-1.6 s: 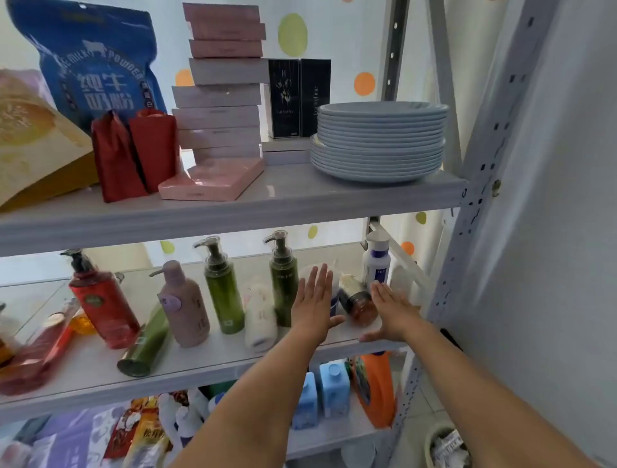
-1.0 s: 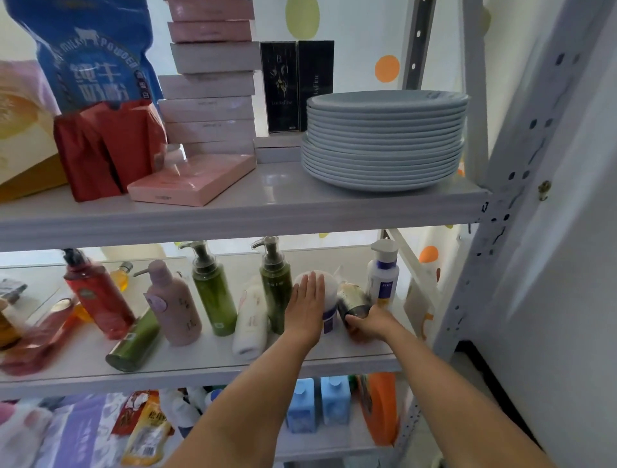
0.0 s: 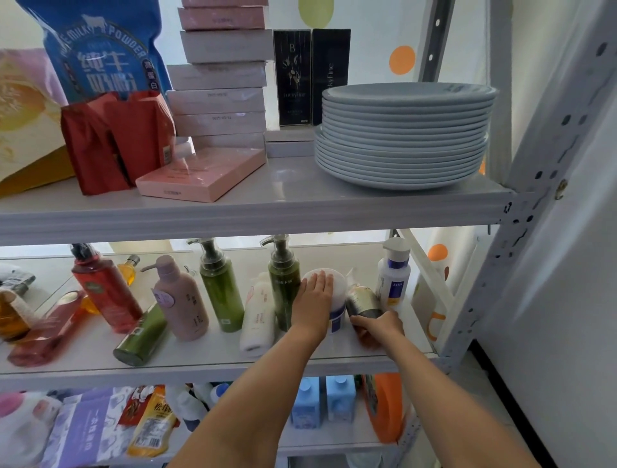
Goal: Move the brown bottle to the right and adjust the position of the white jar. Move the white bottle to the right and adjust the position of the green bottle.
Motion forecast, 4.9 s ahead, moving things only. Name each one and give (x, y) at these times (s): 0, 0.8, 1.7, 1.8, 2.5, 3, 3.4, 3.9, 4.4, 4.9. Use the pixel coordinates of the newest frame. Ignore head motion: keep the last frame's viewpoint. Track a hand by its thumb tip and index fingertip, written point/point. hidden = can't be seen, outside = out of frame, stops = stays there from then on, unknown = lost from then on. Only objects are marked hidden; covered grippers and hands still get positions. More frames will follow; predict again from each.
brown pump bottle with cream label: (364, 312) (375, 335) (275, 384) (273, 383) (292, 382) (309, 365) (323, 338) (322, 318) (317, 311) (320, 322)
wide white jar with blue band: (333, 298) (322, 301) (318, 312) (316, 309) (323, 310) (355, 303) (360, 295) (356, 301) stops
left hand: (326, 302)/(328, 263) (349, 314)/(346, 327) (277, 372)/(287, 385) (274, 371)/(286, 384) (297, 364)/(299, 375) (311, 349)/(316, 361) (330, 325)/(330, 335) (322, 306)/(322, 319) (304, 322)/(303, 331) (244, 330)/(248, 338)
right hand: (346, 316)/(382, 316) (361, 343)/(384, 347) (324, 341)/(328, 302) (316, 332)/(320, 287) (317, 308)/(309, 276) (346, 303)/(342, 270) (346, 314)/(345, 297) (315, 337)/(331, 299) (326, 339)/(332, 315) (249, 331)/(263, 340)

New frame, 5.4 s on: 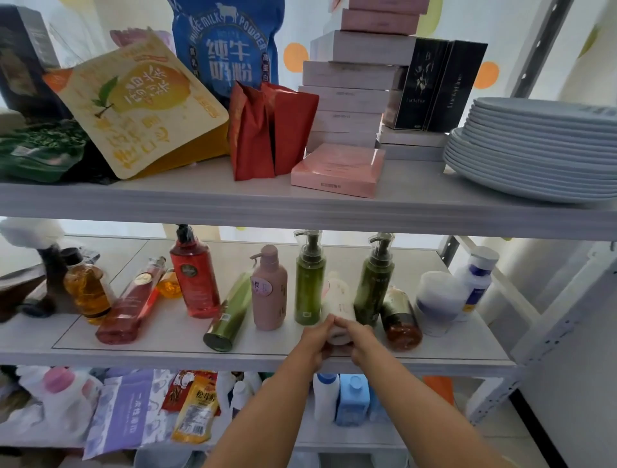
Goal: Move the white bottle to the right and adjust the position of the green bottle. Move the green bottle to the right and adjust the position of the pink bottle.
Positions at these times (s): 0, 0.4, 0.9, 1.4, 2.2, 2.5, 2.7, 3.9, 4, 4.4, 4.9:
white pump bottle: (337, 308) (342, 325) (338, 356) (298, 351) (290, 365) (303, 356) (310, 345) (303, 304) (302, 304) (295, 317) (295, 317)
green pump bottle: (309, 284) (309, 284) (309, 284) (309, 284) (319, 283) (338, 287) (347, 291) stops
slim green pump bottle: (228, 315) (228, 315) (228, 315) (228, 315) (228, 315) (228, 315) (228, 315) (228, 315) (228, 315) (235, 306) (241, 300)
left hand: (335, 317)/(339, 326) (353, 327)/(352, 334) (357, 364)/(345, 368) (312, 361)/(301, 363) (295, 377)/(291, 372) (310, 363)/(305, 362) (320, 349)/(311, 352) (301, 330)/(296, 319) (293, 336)/(288, 321) (222, 343)/(227, 338) (247, 314)/(223, 316)
right hand: (326, 319)/(336, 326) (339, 340)/(336, 344) (340, 390)/(337, 388) (328, 278)/(340, 238) (323, 250)/(321, 241) (339, 239)/(334, 235) (350, 246)/(344, 239) (313, 331)/(316, 306) (313, 334)/(316, 307) (250, 343)/(250, 329) (239, 308)/(255, 297)

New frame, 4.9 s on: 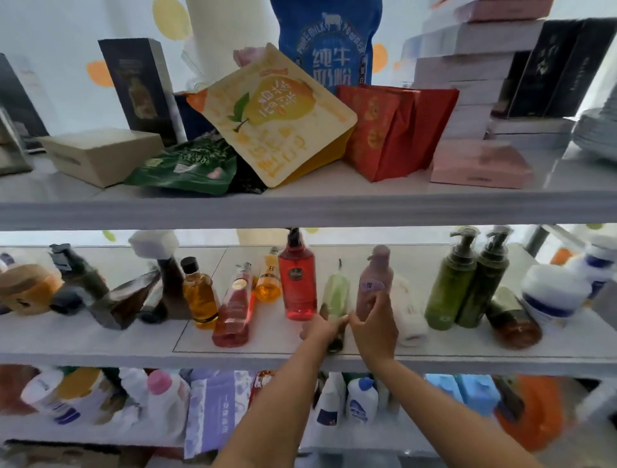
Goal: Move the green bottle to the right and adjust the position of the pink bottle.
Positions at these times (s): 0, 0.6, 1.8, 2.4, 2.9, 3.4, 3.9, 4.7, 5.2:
white pump bottle: (408, 312) (408, 312) (409, 309) (420, 315) (420, 315) (420, 315) (413, 295) (395, 286) (382, 285)
slim green pump bottle: (335, 301) (335, 303) (334, 335) (351, 391) (423, 408) (459, 382) (439, 350) (431, 338) (423, 331)
pink pump bottle: (374, 285) (373, 291) (374, 291) (374, 291) (374, 291) (374, 291) (374, 291) (367, 290) (353, 289)
left hand: (353, 314)/(321, 317) (350, 324)/(316, 316) (353, 361)/(334, 366) (394, 420)/(365, 411) outside/(427, 430) (449, 426)/(440, 391) (417, 338)/(410, 300) (403, 319)/(401, 284) (391, 320)/(396, 281)
right hand: (352, 308)/(368, 297) (362, 296)/(381, 268) (397, 330)/(419, 309) (401, 356)/(406, 370) (415, 423)/(417, 423) (461, 395)/(453, 390) (440, 352)/(435, 351) (427, 338)/(425, 337) (415, 327)/(416, 332)

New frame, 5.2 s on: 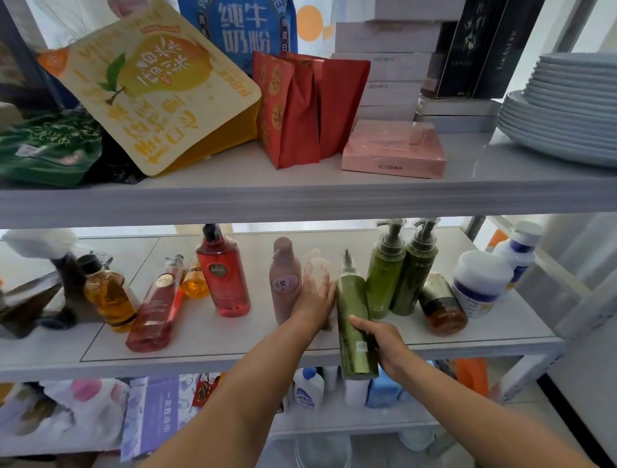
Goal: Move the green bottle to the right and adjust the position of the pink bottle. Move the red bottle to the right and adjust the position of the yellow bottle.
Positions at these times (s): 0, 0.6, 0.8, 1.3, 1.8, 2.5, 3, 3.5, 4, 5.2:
white pump bottle: (317, 276) (315, 276) (316, 284) (313, 296) stops
slim green pump bottle: (356, 322) (349, 311) (349, 311) (346, 296) stops
clear red bottle with silver pump: (156, 310) (156, 310) (156, 310) (156, 310) (156, 310) (156, 310) (156, 297) (162, 319) (166, 336) (184, 349)
yellow bottle with silver pump: (195, 281) (195, 281) (195, 281) (195, 281) (195, 281) (195, 281) (192, 265) (189, 267) (189, 269) (194, 262)
left hand: (326, 312)/(332, 272) (324, 307)/(326, 279) (307, 340)/(325, 320) (265, 350)/(280, 333) (262, 336)/(276, 315) (175, 300)/(177, 276) (186, 293)/(204, 264) (182, 290)/(187, 264) (182, 297)/(188, 271) (192, 283)/(205, 275)
right hand: (345, 321)/(349, 324) (336, 302)/(362, 308) (334, 306)/(372, 311) (332, 311)/(358, 314) (309, 311)/(324, 291) (196, 323)/(209, 310) (155, 328)/(152, 331) (136, 327)/(160, 328) (128, 344)/(166, 338) (156, 374)/(180, 365)

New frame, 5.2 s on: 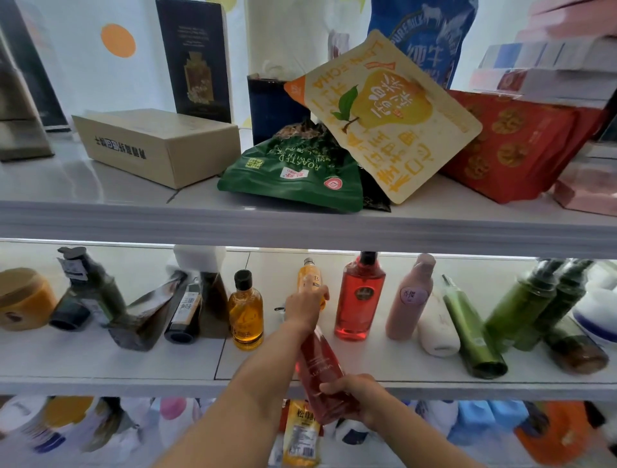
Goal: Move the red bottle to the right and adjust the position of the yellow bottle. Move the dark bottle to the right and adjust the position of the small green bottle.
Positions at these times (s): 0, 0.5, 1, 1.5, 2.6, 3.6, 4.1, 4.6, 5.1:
clear red bottle with silver pump: (320, 372) (324, 370) (320, 341) (315, 324) stops
yellow bottle with silver pump: (310, 281) (285, 284) (283, 304) (283, 322) (278, 330) stops
small dark green bottle with white label: (185, 313) (185, 313) (185, 313) (185, 313) (188, 302) (185, 302) (170, 304) (85, 301) (108, 294)
left hand: (312, 302)/(322, 295) (291, 300)/(301, 290) (288, 333)/(300, 322) (273, 373)/(291, 344) (191, 328)/(192, 321) (191, 334)/(165, 311) (156, 333)/(146, 321) (78, 339)/(63, 315) (94, 315)/(86, 312)
right hand: (315, 399)/(321, 390) (319, 401)/(329, 392) (306, 355)/(321, 357) (312, 333)/(338, 332) (237, 390)/(216, 373) (198, 328)/(226, 322) (153, 321)/(169, 333) (66, 324)/(83, 326) (96, 303)/(118, 316)

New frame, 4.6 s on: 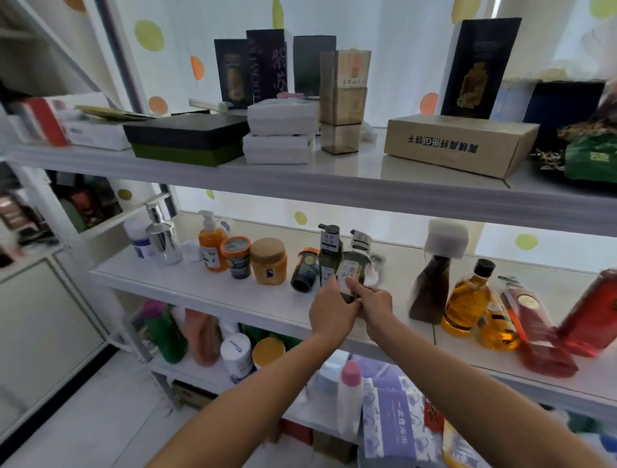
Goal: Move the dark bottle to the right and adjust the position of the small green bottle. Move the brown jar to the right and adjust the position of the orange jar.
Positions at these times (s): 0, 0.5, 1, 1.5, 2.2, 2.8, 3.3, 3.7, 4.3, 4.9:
smoky brown spray bottle: (372, 273) (372, 273) (371, 284) (373, 276) (394, 282) (390, 286) stops
tan-brown jar: (268, 261) (268, 261) (268, 261) (268, 261) (268, 261) (270, 257) (273, 257) (282, 256) (295, 255) (295, 255)
dark tub with orange lid: (306, 270) (306, 270) (306, 270) (306, 270) (306, 270) (308, 267) (301, 259) (303, 235) (260, 231) (257, 249)
left hand: (361, 295)/(340, 275) (354, 279)/(339, 277) (356, 283)/(340, 278) (358, 281)/(344, 279) (345, 294)/(344, 292) (278, 265)/(258, 241) (262, 257)/(269, 233) (273, 262)/(279, 238) (254, 278)/(249, 255) (237, 269)/(238, 248)
right hand: (343, 282)/(346, 287) (344, 271)/(352, 285) (356, 296)/(366, 285) (352, 289)/(370, 283) (349, 322)/(361, 303) (294, 271)/(312, 282) (285, 255)/(305, 267) (290, 225)/(306, 234) (249, 227)/(269, 237) (247, 250)/(261, 258)

